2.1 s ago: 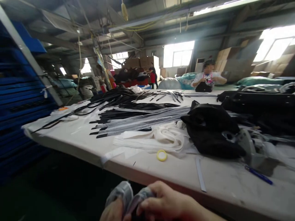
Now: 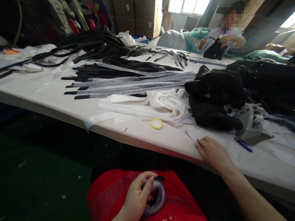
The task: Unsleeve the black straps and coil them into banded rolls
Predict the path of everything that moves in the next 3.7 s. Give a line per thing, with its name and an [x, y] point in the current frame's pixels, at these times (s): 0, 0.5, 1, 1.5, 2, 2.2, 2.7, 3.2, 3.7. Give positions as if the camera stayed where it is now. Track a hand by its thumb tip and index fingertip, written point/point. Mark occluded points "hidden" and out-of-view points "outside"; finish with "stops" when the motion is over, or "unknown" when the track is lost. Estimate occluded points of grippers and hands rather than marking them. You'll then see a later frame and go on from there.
black strap in clear sleeve: [155, 195] [156, 196] [157, 196] [156, 199] [155, 201] [155, 203] [156, 203] [160, 206] [160, 205]
short white band strip: [192, 138] [193, 137] [193, 137] [195, 134] [197, 132] [167, 195] [158, 194] [159, 180] [159, 182]
left hand: [154, 177]/[156, 178] [155, 177]/[156, 179] [156, 177]/[157, 178] [155, 180]/[156, 180] [152, 180]/[157, 181] [151, 179]/[158, 180] [153, 182]/[159, 179] [161, 193]/[163, 190] [159, 192]/[163, 192]
right hand: [198, 143]/[197, 143] [199, 142]/[197, 143] [199, 142]/[198, 144] [199, 140]/[197, 141] [206, 139]/[198, 138] [171, 195]/[173, 198] [163, 201]/[166, 208] [156, 183]/[162, 188] [151, 183]/[153, 181]

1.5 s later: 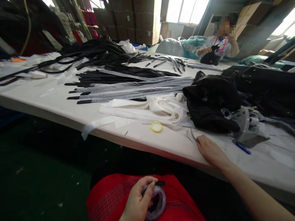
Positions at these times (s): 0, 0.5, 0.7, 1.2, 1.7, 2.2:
black strap in clear sleeve: [156, 201] [156, 203] [156, 205] [157, 205] [161, 208] [161, 207]
short white band strip: [194, 137] [196, 134] [167, 197] [159, 196] [160, 182] [160, 184]
left hand: [155, 182]/[156, 182] [153, 182]/[158, 183] [152, 181]/[158, 182] [153, 184]/[160, 182] [162, 195]/[164, 193] [160, 194]/[163, 194]
right hand: [199, 142]/[197, 143] [204, 141]/[196, 140] [172, 196]/[174, 200] [164, 203]/[167, 211] [156, 185]/[162, 190] [152, 186]/[154, 183]

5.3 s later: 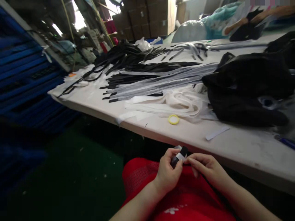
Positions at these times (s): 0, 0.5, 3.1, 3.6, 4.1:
black strap in clear sleeve: [180, 157] [174, 158] hidden hidden hidden
black strap in clear sleeve: hidden hidden [173, 111] [123, 122] hidden
left hand: [183, 160]/[180, 153] [177, 160]/[175, 156] [149, 121]/[148, 120] unknown
right hand: [190, 159]/[186, 165] [175, 162]/[181, 172] unknown

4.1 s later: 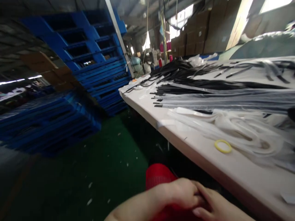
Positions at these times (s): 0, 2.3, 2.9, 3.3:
right hand: [198, 211]/[190, 194] [205, 170]/[202, 159] [200, 175]/[194, 163] [205, 172]/[201, 169]

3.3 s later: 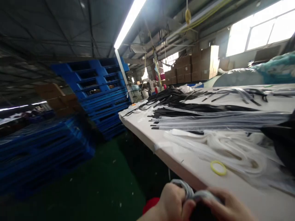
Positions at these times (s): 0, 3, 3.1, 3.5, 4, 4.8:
black strap in clear sleeve: [189, 192] hidden hidden hidden outside outside

